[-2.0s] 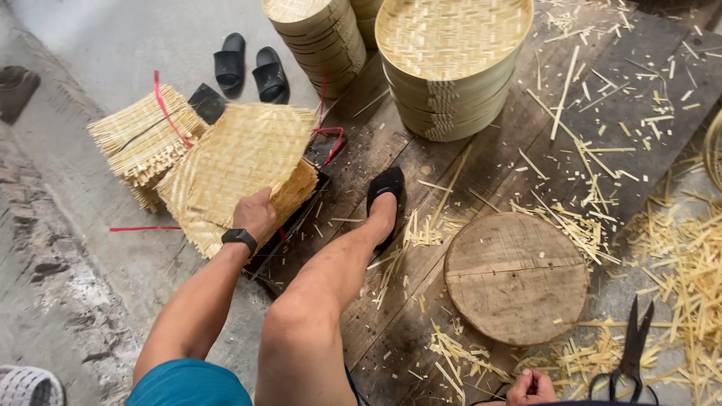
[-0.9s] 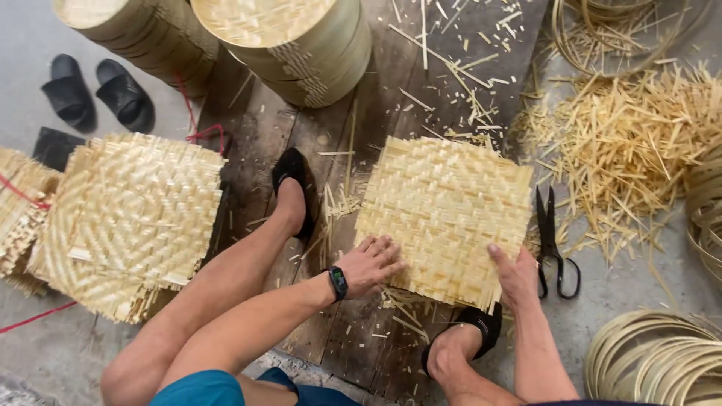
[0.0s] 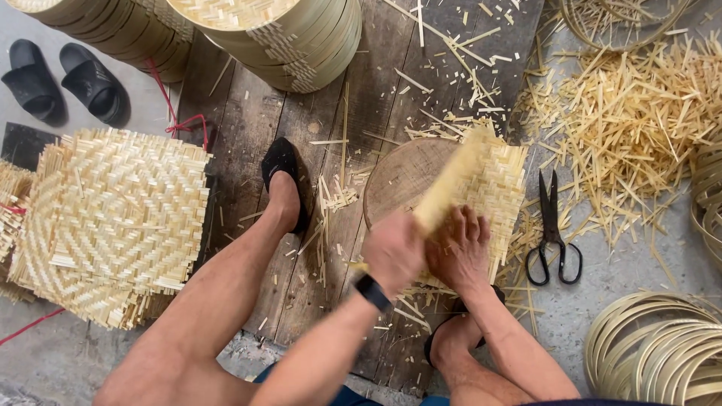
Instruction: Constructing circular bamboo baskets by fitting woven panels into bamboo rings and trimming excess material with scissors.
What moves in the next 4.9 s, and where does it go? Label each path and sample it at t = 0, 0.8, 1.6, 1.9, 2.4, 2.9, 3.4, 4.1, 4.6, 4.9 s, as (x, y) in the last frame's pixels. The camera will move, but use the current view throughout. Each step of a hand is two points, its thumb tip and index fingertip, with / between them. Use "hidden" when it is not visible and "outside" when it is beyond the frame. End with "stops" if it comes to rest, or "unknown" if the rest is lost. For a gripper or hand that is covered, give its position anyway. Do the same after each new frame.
woven bamboo panel: (468, 192) (429, 197) (411, 191) (413, 192) (435, 203) stops
thin bamboo ring: hidden hidden outside outside (638, 303) outside (501, 347) (452, 262) (466, 316) (457, 261)
left hand: (417, 223)/(415, 231) (367, 193)/(356, 179) (416, 259)/(418, 203) (417, 260)/(420, 207) (487, 182)/(508, 189) (425, 211)/(449, 294) (415, 210)/(447, 281) (346, 166)/(340, 194) (406, 208)/(383, 232) (365, 174)/(373, 208)
right hand: (422, 244)/(435, 209) (420, 242)/(433, 209) outside outside outside (445, 285)/(512, 278) (441, 267)/(473, 236) (594, 229)/(575, 209) (561, 249)/(539, 232) (591, 230)/(556, 222)

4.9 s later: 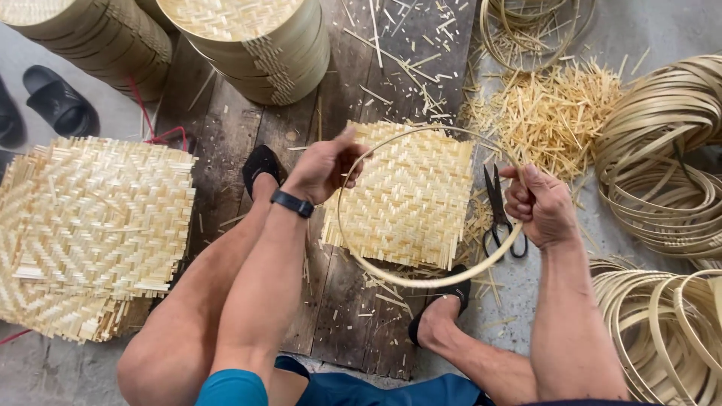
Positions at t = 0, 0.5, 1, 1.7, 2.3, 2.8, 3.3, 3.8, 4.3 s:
woven bamboo panel: (400, 194) (400, 194) (400, 194) (400, 194) (400, 194) (400, 194) (412, 187) (407, 201) (408, 211)
thin bamboo ring: (431, 205) (430, 202) (412, 172) (407, 190) (408, 185) (408, 192) (415, 188) (412, 192) (410, 206)
left hand: (357, 135)/(363, 164) (348, 149)/(353, 173) (324, 159)/(335, 154) (347, 192)/(341, 185) (347, 188)/(343, 183) (352, 190)/(348, 187) (417, 150)/(416, 130) (418, 145)/(416, 147) (417, 150)/(403, 162)
right hand: (523, 171)/(500, 173) (515, 157)/(507, 181) (479, 181)/(486, 173) (459, 204)/(467, 197) (462, 207)/(469, 204) (463, 208)/(464, 204) (368, 249)/(380, 211) (428, 149)/(431, 142) (456, 164)/(451, 183)

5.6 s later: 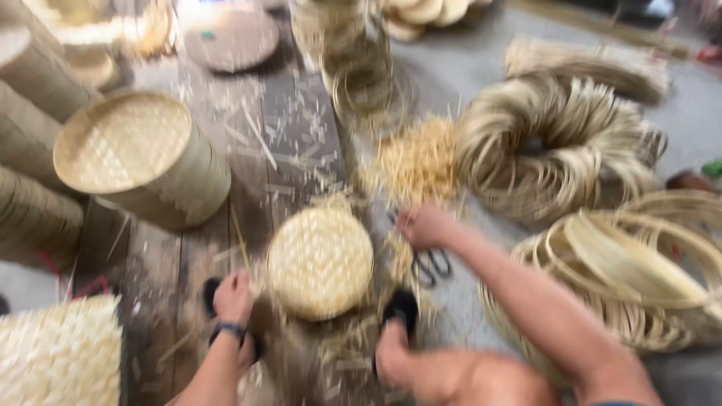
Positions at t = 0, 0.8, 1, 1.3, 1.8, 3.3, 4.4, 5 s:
woven bamboo panel: (320, 261) (328, 234) (342, 276) (337, 281) (334, 272) (330, 284) stops
thin bamboo ring: (320, 264) (328, 232) (342, 276) (337, 281) (334, 272) (330, 284) stops
round wooden mold: hidden hidden (343, 273) (336, 277) (331, 270) (329, 280) stops
black scissors: (424, 255) (424, 255) (424, 255) (424, 255) (432, 259) (381, 248) (383, 253) (394, 255)
left hand: (243, 274)/(242, 274) (232, 240)/(260, 245) (252, 243)/(276, 249) (274, 249)/(271, 253) (364, 275)/(332, 238) (345, 310)/(355, 274) (355, 313)/(341, 271) (338, 330)/(346, 282)
right hand: (400, 227)/(403, 225) (417, 235)/(403, 225) (411, 235)/(386, 241) (405, 259)/(406, 257) (437, 288)/(441, 276) (392, 262)/(404, 251) (397, 256)/(407, 254) (413, 260)/(419, 265)

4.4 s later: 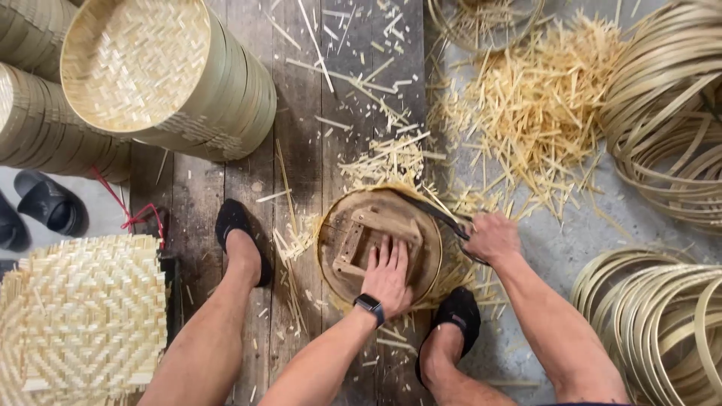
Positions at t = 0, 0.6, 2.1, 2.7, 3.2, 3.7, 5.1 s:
black scissors: (451, 223) (464, 226) (438, 225) (425, 217) (443, 233) (435, 219) (454, 229)
left hand: (407, 289)/(398, 240) (386, 300)/(402, 252) (403, 289)/(394, 232) (386, 300)/(399, 243) (420, 253)/(372, 231) (419, 261)/(373, 233) (375, 307)/(394, 256)
right hand: (469, 228)/(481, 227) (487, 236)/(493, 242) (451, 241)/(468, 227) (441, 230)/(461, 216) (460, 255)/(478, 238) (445, 234)/(472, 227) (473, 240)/(488, 248)

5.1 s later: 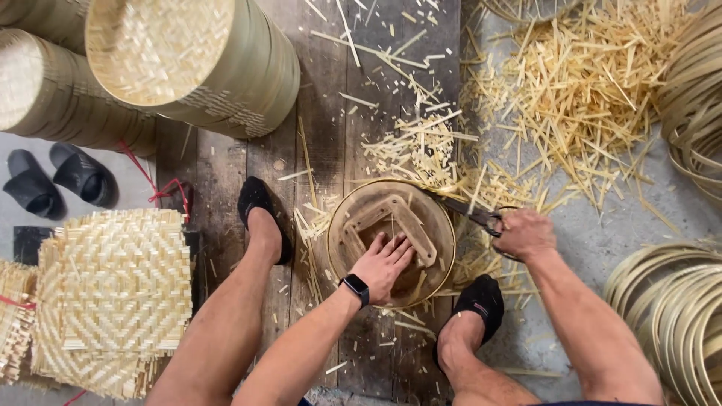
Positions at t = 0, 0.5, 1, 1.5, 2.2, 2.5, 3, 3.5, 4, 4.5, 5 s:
woven bamboo panel: (390, 244) (391, 245) (387, 246) (385, 244) (392, 244) (387, 247) (401, 234) (400, 229) (381, 209) (328, 171) (375, 215)
thin bamboo ring: (390, 244) (391, 245) (387, 246) (385, 244) (392, 244) (387, 247) (401, 234) (400, 229) (381, 209) (328, 171) (375, 215)
round wooden mold: (390, 242) (391, 244) (387, 244) (386, 245) (394, 244) (387, 247) (401, 233) (399, 228) (390, 229) (429, 261) (401, 280)
black scissors: (476, 214) (457, 209) (462, 206) (527, 202) (502, 198) stops
left hand: (391, 293)/(411, 241) (387, 284)/(413, 253) (380, 277)/(409, 260) (398, 224)/(394, 230) (419, 188)/(411, 186) (348, 203)/(336, 207) (342, 224)/(334, 221) (368, 281)/(362, 278) (359, 256)/(345, 241) (273, 181)/(284, 171) (323, 160)/(326, 167)
right hand: (496, 226)/(512, 234) (478, 222)/(493, 212) (476, 225)/(503, 214) (518, 226)/(555, 225) (445, 240)/(449, 242) (441, 265)/(446, 268) (463, 247)/(468, 237) (454, 258)/(460, 257) (413, 202)/(402, 191) (502, 250)/(466, 217) (470, 247)/(456, 243)

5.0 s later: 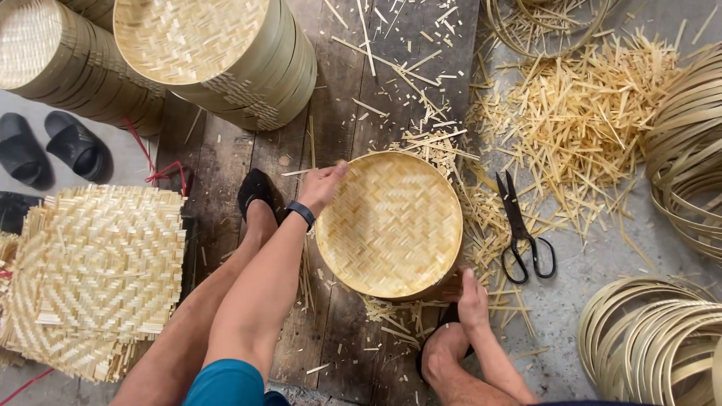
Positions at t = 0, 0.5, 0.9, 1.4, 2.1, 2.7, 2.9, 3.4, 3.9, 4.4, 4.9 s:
woven bamboo panel: (389, 224) (409, 201) outside outside outside outside outside outside outside hidden hidden
thin bamboo ring: (389, 224) (409, 201) outside outside outside outside outside hidden hidden hidden hidden
round wooden mold: (408, 291) (402, 208) stops
woven bamboo panel: (111, 259) (111, 259) (111, 259) (111, 259) (111, 259) (111, 259) (111, 259) (111, 259) (111, 259) (97, 244) (228, 188)
left hand: (344, 162)/(343, 170) (415, 295)/(424, 257) (248, 76)/(277, 68) (214, 66)/(223, 35) (435, 317)/(453, 325) (419, 240)/(424, 249) (342, 216)/(347, 222) (371, 208)/(370, 220) (244, 217)/(235, 204) (168, 265)/(165, 270) (276, 280)/(284, 257)
right hand: (472, 269)/(456, 264) (463, 274)/(462, 271) (466, 273)/(467, 272) (466, 273)/(468, 272) (460, 267)/(462, 265) (468, 267)/(469, 268) (482, 264)/(482, 262) (461, 255)/(461, 252) (460, 263)/(461, 260) (458, 237)/(456, 241) (483, 231)/(470, 230)

